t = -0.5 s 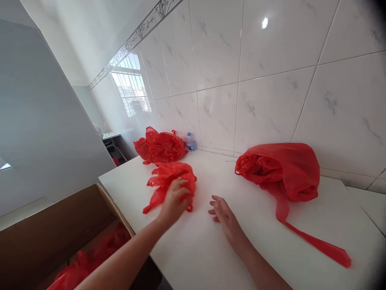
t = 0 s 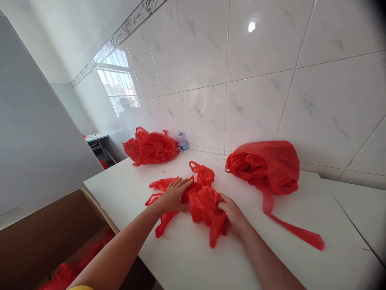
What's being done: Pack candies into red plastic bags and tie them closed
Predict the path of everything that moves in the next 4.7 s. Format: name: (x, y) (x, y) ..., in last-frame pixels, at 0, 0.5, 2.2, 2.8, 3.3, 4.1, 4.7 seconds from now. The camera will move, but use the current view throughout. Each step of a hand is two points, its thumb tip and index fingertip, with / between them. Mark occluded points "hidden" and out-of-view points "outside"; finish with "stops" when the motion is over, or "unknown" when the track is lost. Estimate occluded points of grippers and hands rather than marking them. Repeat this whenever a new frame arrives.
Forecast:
red plastic bag: (207, 208) (248, 208) (270, 206) (246, 221) (257, 219) (253, 258) (244, 227)
red plastic bag: (165, 201) (171, 176) stops
left hand: (189, 212)/(193, 180) (232, 200)/(230, 178) (258, 231)/(270, 231) (231, 230)/(234, 219) (233, 222)/(236, 199) (239, 240)/(248, 214) (250, 272)/(265, 276)
right hand: (218, 209)/(214, 202) (266, 204)/(258, 208) (302, 233)/(291, 223) (328, 223)/(318, 221) (345, 261)/(321, 233) outside/(260, 237) (295, 260)/(277, 245)

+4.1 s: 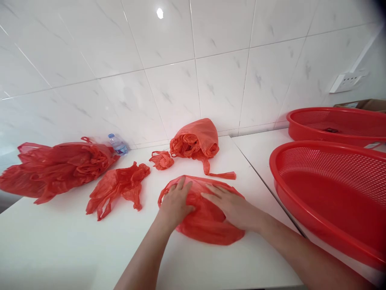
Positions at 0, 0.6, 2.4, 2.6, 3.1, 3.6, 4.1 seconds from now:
red plastic bag: (204, 212) (193, 194) (204, 184) (204, 184) (204, 184) (204, 184) (203, 181)
small crumpled red plastic bag: (162, 160) (162, 160) (162, 160) (163, 155) (160, 159) (150, 162) (159, 157)
left hand: (191, 206)/(193, 183) (201, 222)/(210, 217) (165, 175)/(157, 162) (173, 170)/(165, 158) (157, 174)/(157, 168) (159, 175)/(145, 167) (184, 179)/(173, 166)
right hand: (226, 217)/(202, 194) (221, 194)/(212, 192) (174, 252)/(168, 245) (169, 268)/(165, 245) (171, 248)/(167, 241) (188, 246)/(181, 231) (329, 267)/(316, 250)

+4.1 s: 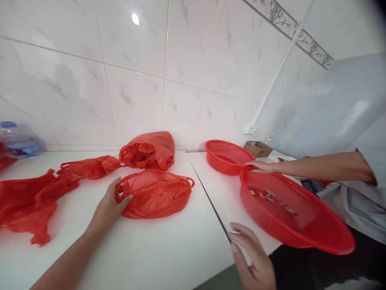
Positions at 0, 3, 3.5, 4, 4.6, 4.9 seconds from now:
handful of red wrapped candies: (273, 200) (233, 183) (228, 184) (224, 165) (152, 201) (152, 201)
right hand: (234, 248)/(229, 238) (246, 190)/(240, 185) (223, 182)/(226, 182) (224, 168)/(218, 163) (175, 190)/(171, 178) (188, 192)/(201, 182)

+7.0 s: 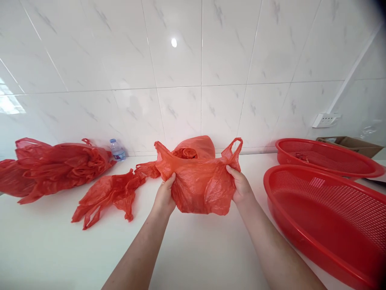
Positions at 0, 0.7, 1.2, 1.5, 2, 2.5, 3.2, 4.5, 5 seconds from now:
red plastic bag: (202, 185) (199, 209) (202, 210) (204, 211) (204, 209) (207, 210) (200, 203) (106, 247) hidden
left hand: (176, 173)/(178, 170) (180, 181)/(178, 190) (193, 190)/(190, 183) (191, 187)/(196, 190) (188, 188)/(190, 189) (198, 192)/(204, 188) (171, 184)/(172, 181) (87, 257)/(97, 234) outside
right hand: (225, 166)/(223, 163) (197, 182)/(193, 184) (194, 182)/(193, 186) (195, 187)/(193, 185) (197, 196)/(198, 185) (205, 189)/(202, 185) (222, 182)/(225, 180) unknown

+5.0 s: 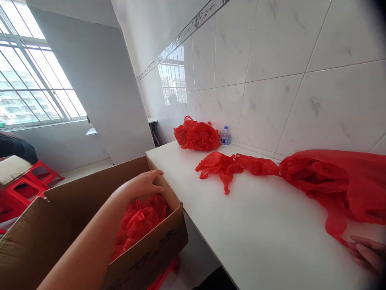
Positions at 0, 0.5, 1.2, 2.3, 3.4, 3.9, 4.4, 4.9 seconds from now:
red plastic bag: (215, 165) (230, 177) (263, 203) (340, 266) (361, 264) (350, 247) (310, 255) (313, 252)
red plastic bag: (228, 170) (246, 179) (291, 200) hidden (293, 180) stops

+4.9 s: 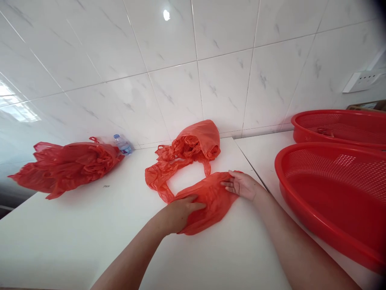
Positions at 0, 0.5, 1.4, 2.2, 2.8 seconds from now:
red plastic bag: (205, 201) (208, 203) (210, 188) (205, 189) (206, 195)
red plastic bag: (160, 175) (160, 175) (160, 175) (160, 175) (139, 184)
left hand: (181, 218)/(205, 205) (197, 206)/(206, 193) (191, 206)/(195, 207) (169, 177)/(169, 174) (163, 180)/(159, 174)
right hand: (227, 171)/(225, 176) (219, 183)/(222, 191) (214, 187)/(212, 183) (208, 188)/(205, 191) (208, 197)/(202, 197)

